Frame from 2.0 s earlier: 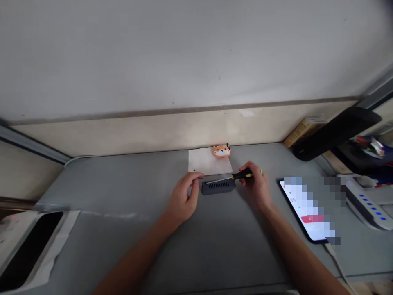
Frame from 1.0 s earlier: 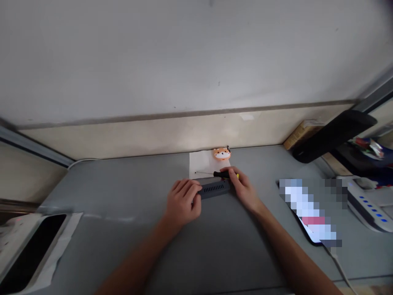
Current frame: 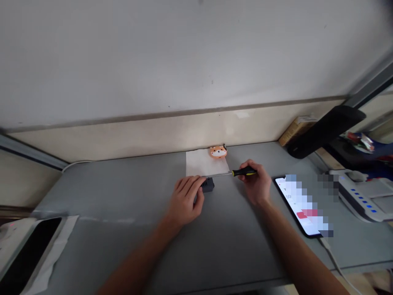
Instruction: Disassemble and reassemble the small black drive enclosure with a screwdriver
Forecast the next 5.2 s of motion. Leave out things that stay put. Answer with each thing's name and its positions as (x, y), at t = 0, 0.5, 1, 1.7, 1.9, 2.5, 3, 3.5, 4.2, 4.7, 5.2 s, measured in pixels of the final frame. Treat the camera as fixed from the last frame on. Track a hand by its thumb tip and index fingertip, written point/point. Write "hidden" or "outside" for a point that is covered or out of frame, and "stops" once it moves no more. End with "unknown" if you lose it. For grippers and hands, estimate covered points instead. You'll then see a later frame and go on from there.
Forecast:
black and yellow screwdriver: (239, 172) (239, 173) (246, 169) (244, 172) (246, 170) (257, 188) (245, 199) (229, 206) (226, 204) (230, 205) (226, 208)
black drive enclosure body: (201, 186) (202, 186) (208, 188) (209, 188) stops
tiny black screw: (210, 173) (213, 173) (216, 172) hidden hidden hidden (225, 202) (207, 207) hidden hidden hidden
left hand: (198, 187)/(207, 180) (198, 189)/(211, 178) (192, 182)/(201, 175) (196, 185)/(200, 180) (202, 193)/(203, 185) (205, 188)/(204, 179) (201, 187)/(203, 182) (200, 186)/(206, 183) (201, 191)/(208, 193) stops
right hand: (248, 162)/(245, 167) (248, 162)/(245, 169) (256, 161)/(254, 165) (255, 161)/(251, 166) (257, 161)/(254, 165) (268, 168)/(259, 185) (247, 182)/(246, 202) (232, 192)/(228, 209) (231, 191)/(225, 206) (234, 193)/(229, 208) (231, 198)/(226, 211)

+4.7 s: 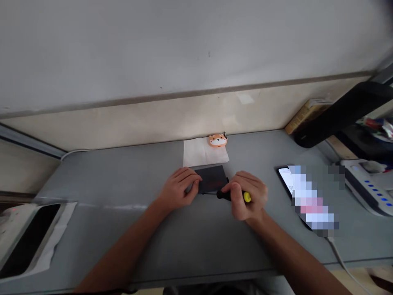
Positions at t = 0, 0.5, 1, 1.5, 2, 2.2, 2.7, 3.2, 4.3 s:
black and yellow screwdriver: (226, 195) (222, 199) (223, 199) (222, 197) (222, 197) (225, 197) (237, 188) (247, 172) (250, 166)
dark enclosure cover with red lettering: (211, 178) (211, 178) (210, 179) (209, 179) (210, 179) (210, 179) (210, 178) (212, 179) (209, 186)
left hand: (195, 179)/(202, 183) (195, 179)/(201, 183) (191, 175)/(198, 180) (192, 175)/(198, 180) (193, 177)/(198, 182) (192, 177)/(198, 181) (206, 192)/(207, 188) (198, 171)/(201, 173) (200, 186)/(205, 169)
right hand: (230, 183)/(224, 199) (227, 188)/(221, 202) (231, 187)/(223, 201) (229, 185)/(223, 200) (229, 184)/(222, 200) (230, 186)/(223, 200) (247, 170)/(234, 188) (263, 157)/(247, 169) (268, 155)/(254, 162)

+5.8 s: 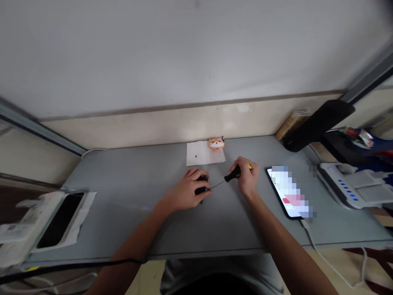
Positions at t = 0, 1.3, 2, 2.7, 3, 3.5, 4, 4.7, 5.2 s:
black and yellow screwdriver: (232, 175) (249, 164) (239, 177) (223, 179) (233, 174) (227, 176) (228, 164) (222, 154) (222, 155)
black drive enclosure body: (200, 185) (204, 184) (206, 181) (201, 181) (201, 179) (205, 180) stops
dark enclosure cover with red lettering: (201, 184) (204, 183) (211, 180) (219, 177) (226, 175) stops
left hand: (210, 192)/(210, 191) (202, 180)/(199, 169) (204, 192)/(206, 172) (202, 193)/(205, 165) (199, 190)/(202, 165) (205, 186)/(209, 173) (205, 186)/(209, 179) stops
right hand: (237, 160)/(231, 173) (262, 154)/(252, 160) (248, 163)/(240, 178) (227, 168)/(220, 181) (243, 160)/(232, 174) (233, 166)/(225, 177) (223, 157)/(223, 163) (230, 144)/(219, 152) (231, 145)/(222, 153)

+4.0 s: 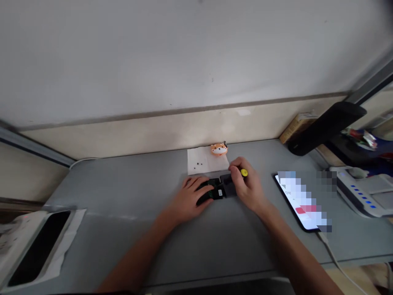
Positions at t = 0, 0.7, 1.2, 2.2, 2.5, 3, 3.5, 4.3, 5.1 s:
black and yellow screwdriver: (237, 175) (231, 164) (231, 165) (235, 166) (230, 165) (235, 166) (236, 166) (233, 163) (234, 166)
right hand: (231, 167)/(232, 173) (240, 153)/(227, 162) (241, 153)/(230, 162) (239, 154)/(236, 163) (239, 153)/(229, 161) (241, 156)/(235, 162) (242, 150)/(233, 164) (243, 150)/(229, 161) (241, 150)/(232, 160)

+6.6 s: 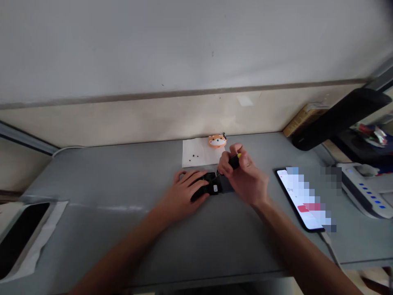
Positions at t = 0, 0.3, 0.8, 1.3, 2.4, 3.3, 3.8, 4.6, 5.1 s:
black and yellow screwdriver: (233, 162) (230, 162) (233, 161) (236, 158) (233, 158) (225, 160) (233, 157) (218, 154) (229, 153)
right hand: (242, 147)/(236, 159) (243, 143)/(230, 158) (244, 145)/(235, 158) (243, 143)/(236, 153) (244, 143)/(235, 152) (238, 147)/(227, 157) (242, 143)/(235, 153) (220, 139)/(219, 149) (237, 135)/(228, 150)

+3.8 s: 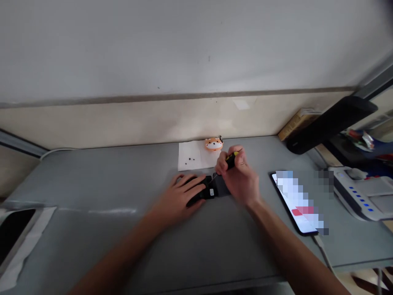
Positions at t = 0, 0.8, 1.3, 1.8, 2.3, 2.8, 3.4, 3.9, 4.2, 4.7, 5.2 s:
black and yellow screwdriver: (229, 162) (214, 159) (224, 158) (224, 160) (226, 156) (219, 160) (219, 160) (219, 160) (226, 159) (223, 159) (224, 161)
right hand: (238, 148)/(231, 157) (216, 145)/(215, 154) (232, 140)/(223, 155) (232, 144)/(225, 156) (230, 141)/(229, 154) (232, 137)/(217, 152) (228, 140)/(214, 154) (227, 138)/(222, 152) (235, 133)/(226, 150) (235, 139)/(223, 157) (234, 140)/(224, 157)

